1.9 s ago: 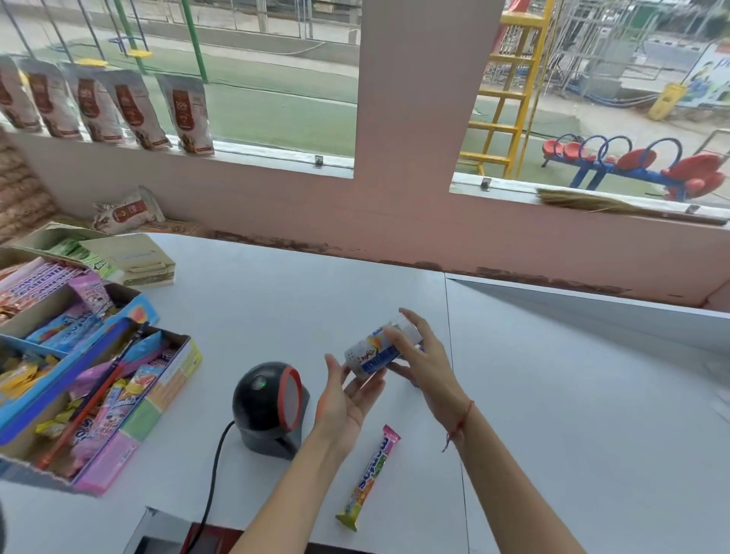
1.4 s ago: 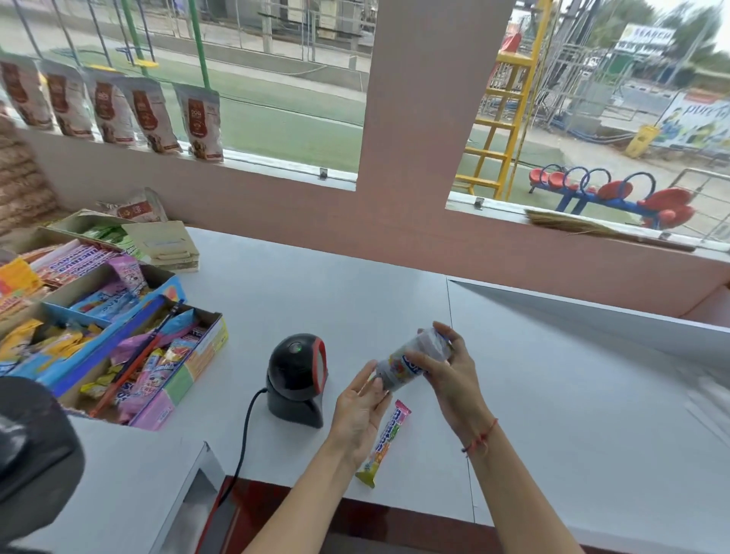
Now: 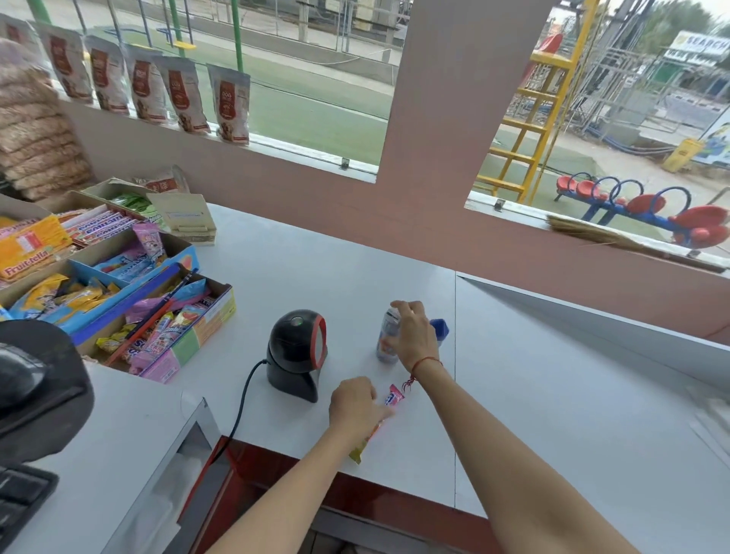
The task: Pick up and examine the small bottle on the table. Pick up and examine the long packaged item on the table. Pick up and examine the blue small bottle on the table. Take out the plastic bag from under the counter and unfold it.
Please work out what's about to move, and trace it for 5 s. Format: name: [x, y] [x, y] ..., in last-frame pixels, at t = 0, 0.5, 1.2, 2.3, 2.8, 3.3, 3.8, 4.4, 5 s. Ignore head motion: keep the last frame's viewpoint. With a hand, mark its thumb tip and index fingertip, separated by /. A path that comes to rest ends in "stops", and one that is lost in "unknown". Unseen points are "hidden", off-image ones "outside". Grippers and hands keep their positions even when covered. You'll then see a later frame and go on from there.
long pink and yellow candy pack: [378, 420] [395, 405] [366, 335] stops
small blue-capped bottle: [438, 331] [438, 331] [438, 331] [445, 370] [424, 388] [378, 338] [438, 348] stops
left hand: [395, 406]/[374, 398] [402, 404]/[406, 406] [355, 372]/[358, 371] [397, 381]/[393, 368] [390, 382]/[409, 397] [357, 376]/[368, 359] [379, 368]/[381, 356] [328, 453]/[341, 442] outside
right hand: [387, 338]/[394, 305] [412, 386]/[417, 375] [371, 320]/[375, 313] [446, 360]/[449, 360] [427, 381]/[428, 366] [373, 337]/[388, 317] [428, 351]/[446, 332] [382, 427]/[378, 418] outside/[131, 526]

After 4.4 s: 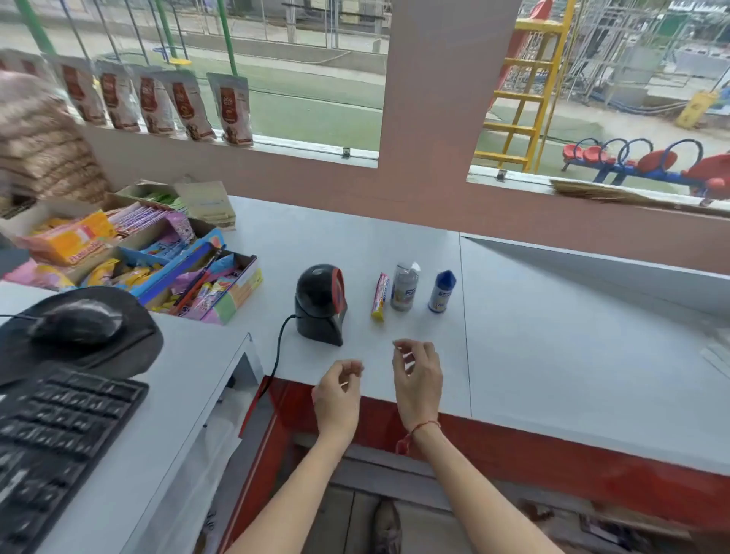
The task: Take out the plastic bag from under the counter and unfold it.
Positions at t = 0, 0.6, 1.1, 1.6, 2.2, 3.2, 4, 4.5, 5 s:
white plastic bag with red logo: hidden [181, 533] [245, 444] [398, 369] [484, 296] [440, 244] [512, 124] [511, 162] [490, 161]
left hand: [353, 378]/[364, 369] [172, 541]/[146, 520] [214, 524]/[219, 471] [361, 371]/[349, 382] [482, 228]/[475, 256] [484, 156]/[473, 161] [506, 114]/[499, 68] [499, 127]/[503, 130] [474, 109]/[473, 135]
right hand: [398, 353]/[394, 346] [184, 482]/[200, 439] [296, 446]/[304, 432] [476, 303]/[486, 284] [522, 273]/[516, 278] [583, 157]/[562, 186] [550, 85]/[544, 100] [535, 110]/[542, 112] [515, 134]/[514, 131]

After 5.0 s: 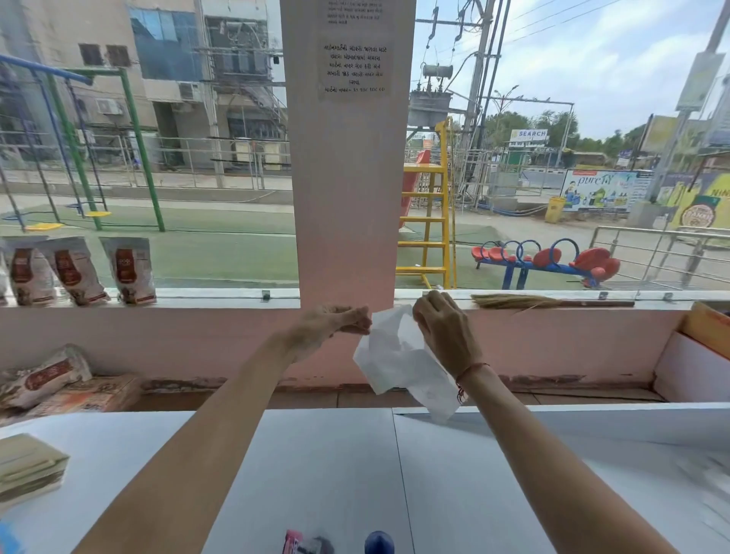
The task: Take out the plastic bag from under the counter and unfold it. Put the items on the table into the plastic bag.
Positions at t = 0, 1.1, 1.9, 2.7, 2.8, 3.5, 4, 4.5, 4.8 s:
small clear bottle with label: [316, 546] [316, 546] [316, 546] [316, 546] [316, 546] [316, 546] [348, 433] [377, 462] hidden
small blue-capped bottle: [380, 544] [380, 544] [380, 544] [352, 423] [359, 422] [338, 482] stops
white plastic bag with red logo: [401, 360] [402, 384] [353, 433] [332, 473] [345, 437] [355, 455] [348, 464] [361, 468] [357, 477]
left hand: [367, 307]/[373, 335] [364, 323]/[362, 338] [349, 352]/[356, 366] [334, 368]/[349, 373] [326, 353]/[344, 361] [331, 384]/[344, 388] [318, 382]/[326, 396] [333, 401]/[347, 406] [329, 402]/[337, 416]
right hand: [423, 319]/[420, 318] [432, 337]/[425, 335] [370, 408]/[380, 411] [351, 432]/[362, 435] [371, 425]/[366, 428] outside/[290, 522] [358, 444]/[368, 413] [383, 448]/[385, 430] [311, 508]/[301, 508]

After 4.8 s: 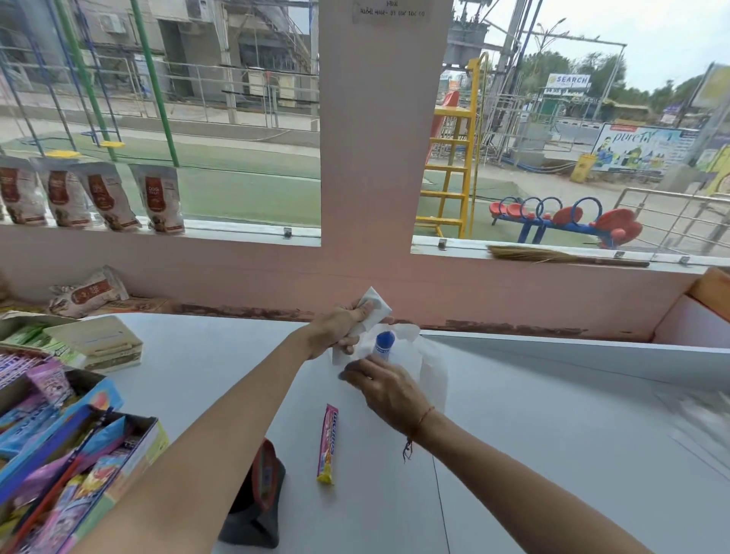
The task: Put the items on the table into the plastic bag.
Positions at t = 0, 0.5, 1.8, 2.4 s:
white plastic bag with red logo: [394, 360] [372, 372] [379, 332] [377, 444]
left hand: [373, 302]/[378, 315] [355, 323]/[367, 332] [365, 209]/[351, 206] [367, 502]/[342, 488]
right hand: [355, 380]/[347, 380] [318, 439]/[317, 420] [453, 245]/[456, 229] [425, 507]/[410, 482]

